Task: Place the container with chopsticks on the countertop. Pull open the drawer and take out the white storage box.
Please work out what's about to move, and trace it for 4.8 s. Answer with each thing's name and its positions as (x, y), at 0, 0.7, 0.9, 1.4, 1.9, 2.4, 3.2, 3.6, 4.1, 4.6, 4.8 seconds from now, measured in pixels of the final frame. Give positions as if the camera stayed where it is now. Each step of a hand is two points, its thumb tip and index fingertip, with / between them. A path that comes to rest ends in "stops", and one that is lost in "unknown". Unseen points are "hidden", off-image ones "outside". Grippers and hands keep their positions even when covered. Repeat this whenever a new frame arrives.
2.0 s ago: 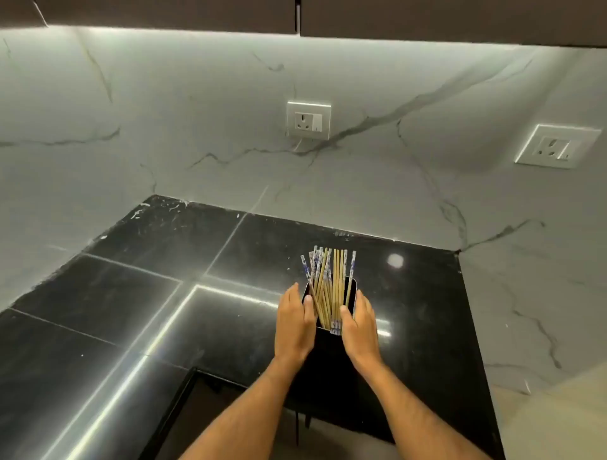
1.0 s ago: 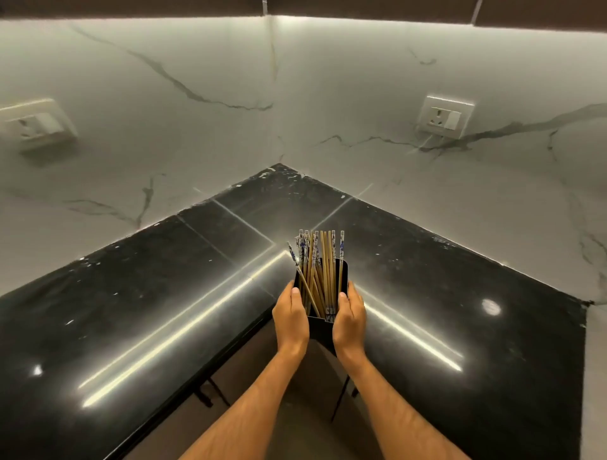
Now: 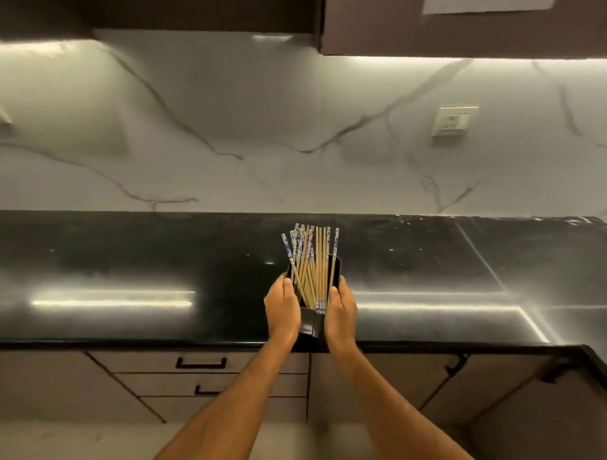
black chopstick container: (312, 304) (198, 279) (195, 279) (200, 272) (192, 272) stops
brown drawer with black handle: (201, 362) (201, 362) (201, 362) (201, 362) (201, 362) (201, 362) (209, 364) (206, 374) (197, 392) (181, 429) (177, 443)
white slotted storage box: hidden hidden hidden hidden hidden hidden hidden hidden (180, 359) (157, 408) (150, 430)
left hand: (286, 279)/(303, 282) (169, 261)/(184, 258) (167, 262)/(180, 259) (172, 254)/(183, 253) (161, 269)/(164, 260) (150, 349)/(159, 339) (187, 378)/(199, 358) (189, 388)/(192, 385) (165, 436)/(172, 435) outside outside
right hand: (335, 287)/(327, 273) (213, 263)/(205, 258) (210, 262)/(202, 257) (211, 256)/(206, 250) (206, 275)/(222, 263) (188, 350)/(194, 340) (202, 365)/(206, 362) (207, 386)/(209, 380) (195, 430)/(194, 430) outside outside

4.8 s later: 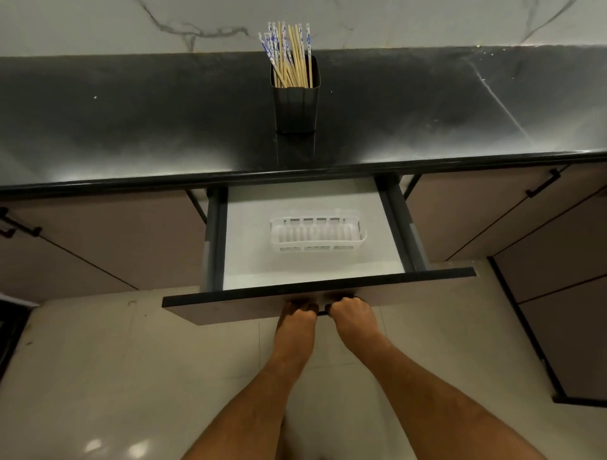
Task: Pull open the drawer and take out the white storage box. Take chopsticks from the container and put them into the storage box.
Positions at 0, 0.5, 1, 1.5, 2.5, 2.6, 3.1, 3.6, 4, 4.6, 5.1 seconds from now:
brown drawer with black handle: (315, 258) (315, 278) (315, 283) (313, 224) stops
white slotted storage box: (318, 233) (325, 275) (328, 291) (328, 291) (324, 275) (323, 276) (323, 281) (325, 274) (325, 274) hidden hidden
left hand: (306, 321)/(314, 315) (314, 371)/(323, 357) (326, 394)/(329, 378) (344, 358)/(345, 365) (278, 278)/(274, 274) (278, 282)/(277, 280) (280, 287)/(277, 285) (273, 190)/(265, 174) (276, 82)/(265, 68) (273, 57)/(272, 55) (274, 54)/(275, 55)
right hand: (337, 310)/(333, 310) (347, 360)/(340, 359) (346, 386)/(338, 381) (364, 351)/(368, 361) (375, 283)/(376, 264) (372, 283)/(371, 267) (371, 285)/(372, 268) (381, 196)/(394, 170) (347, 87)/(365, 52) (300, 62)/(298, 57) (281, 62)/(284, 49)

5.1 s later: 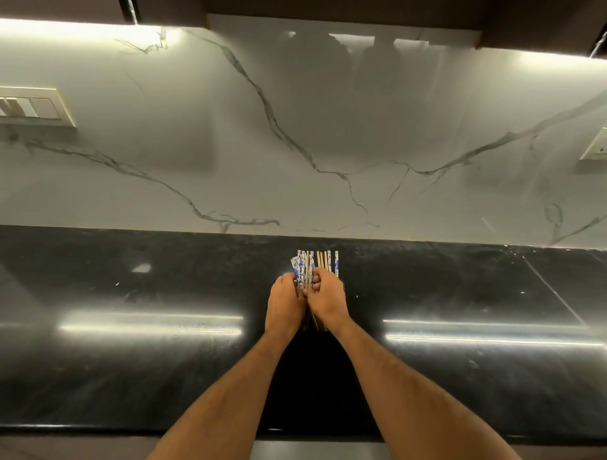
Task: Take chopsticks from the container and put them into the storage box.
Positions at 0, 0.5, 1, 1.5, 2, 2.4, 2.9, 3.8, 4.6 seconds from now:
bunch of blue-topped wooden chopsticks: hidden hidden (307, 290) (316, 281) (331, 273) (332, 315) (317, 335) (316, 294) (339, 358)
left hand: (299, 283)/(300, 282) (294, 282)/(297, 285) (297, 284)/(303, 285) (304, 271)/(300, 260) (340, 280)/(345, 295) (344, 319)/(351, 332) (325, 333)/(333, 346) (314, 281)/(327, 276) (355, 360)/(369, 365)
right hand: (305, 290)/(310, 274) (304, 288)/(305, 276) (304, 290)/(298, 280) (314, 269)/(311, 261) (337, 244)/(332, 235) (345, 259)/(347, 264) (426, 199)/(425, 204) (335, 330)/(329, 329) (359, 281)/(353, 254)

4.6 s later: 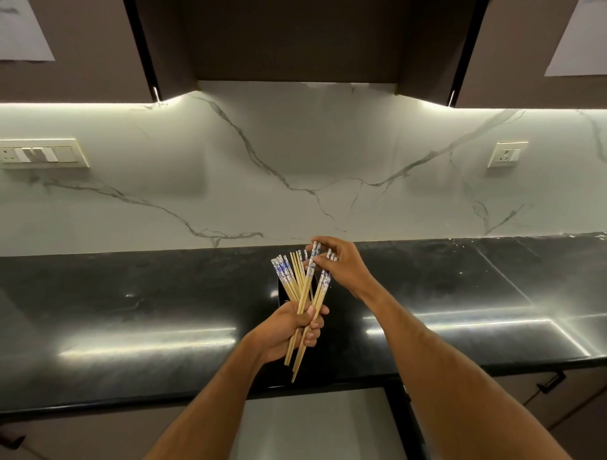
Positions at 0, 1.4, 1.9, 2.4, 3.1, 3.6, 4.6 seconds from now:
bunch of blue-topped wooden chopsticks: (308, 310) (315, 338) (329, 403) outside outside outside outside
left hand: (318, 308)/(329, 313) (322, 341)/(323, 342) (300, 415)/(308, 404) outside outside outside outside
right hand: (318, 258)/(313, 241) (335, 339)/(331, 338) (353, 403)/(347, 401) outside outside outside outside

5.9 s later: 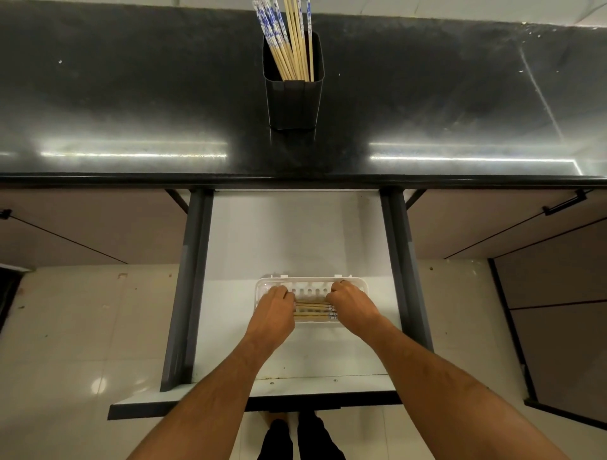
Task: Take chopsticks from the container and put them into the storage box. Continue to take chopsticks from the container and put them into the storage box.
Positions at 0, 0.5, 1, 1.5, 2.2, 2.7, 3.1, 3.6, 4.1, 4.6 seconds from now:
bunch of blue-topped wooden chopsticks: hidden hidden hidden hidden hidden hidden (275, 26) (280, 27) (296, 12) outside
left hand: (293, 304)/(294, 292) (291, 303)/(286, 290) (286, 229)/(277, 202) (284, 61)/(272, 23) (284, 18)/(273, 11) (268, 27)/(267, 21) (266, 30)/(275, 27) (273, 23)/(277, 13) (287, 11)/(283, 1) outside
right hand: (327, 311)/(324, 294) (334, 303)/(327, 291) (346, 236)/(342, 213) (331, 75)/(339, 35) (293, 26)/(303, 11) (271, 34)/(275, 17) (273, 29)/(274, 16) (279, 26)/(281, 25) (300, 1)/outside outside

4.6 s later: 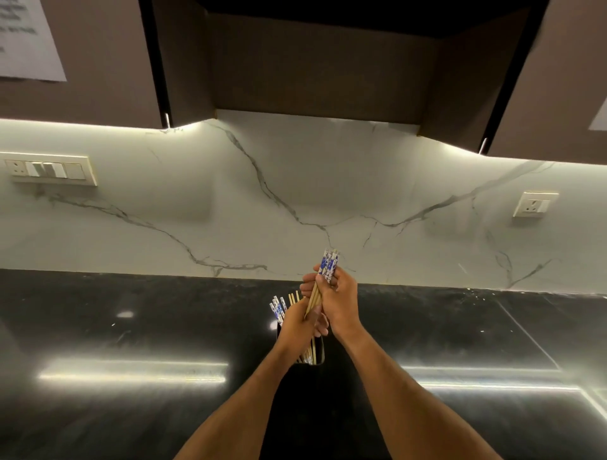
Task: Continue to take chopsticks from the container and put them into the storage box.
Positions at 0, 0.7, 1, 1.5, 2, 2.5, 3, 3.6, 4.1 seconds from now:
bunch of blue-topped wooden chopsticks: (316, 299) (339, 336) (349, 353) (337, 426) outside outside outside outside outside
left hand: (316, 308)/(324, 317) (342, 344)/(351, 351) (352, 362)/(362, 368) (338, 443)/(343, 452) outside outside outside outside outside
right hand: (321, 276)/(317, 269) (340, 303)/(350, 268) (354, 318)/(364, 281) (353, 399)/(370, 358) outside outside outside outside outside

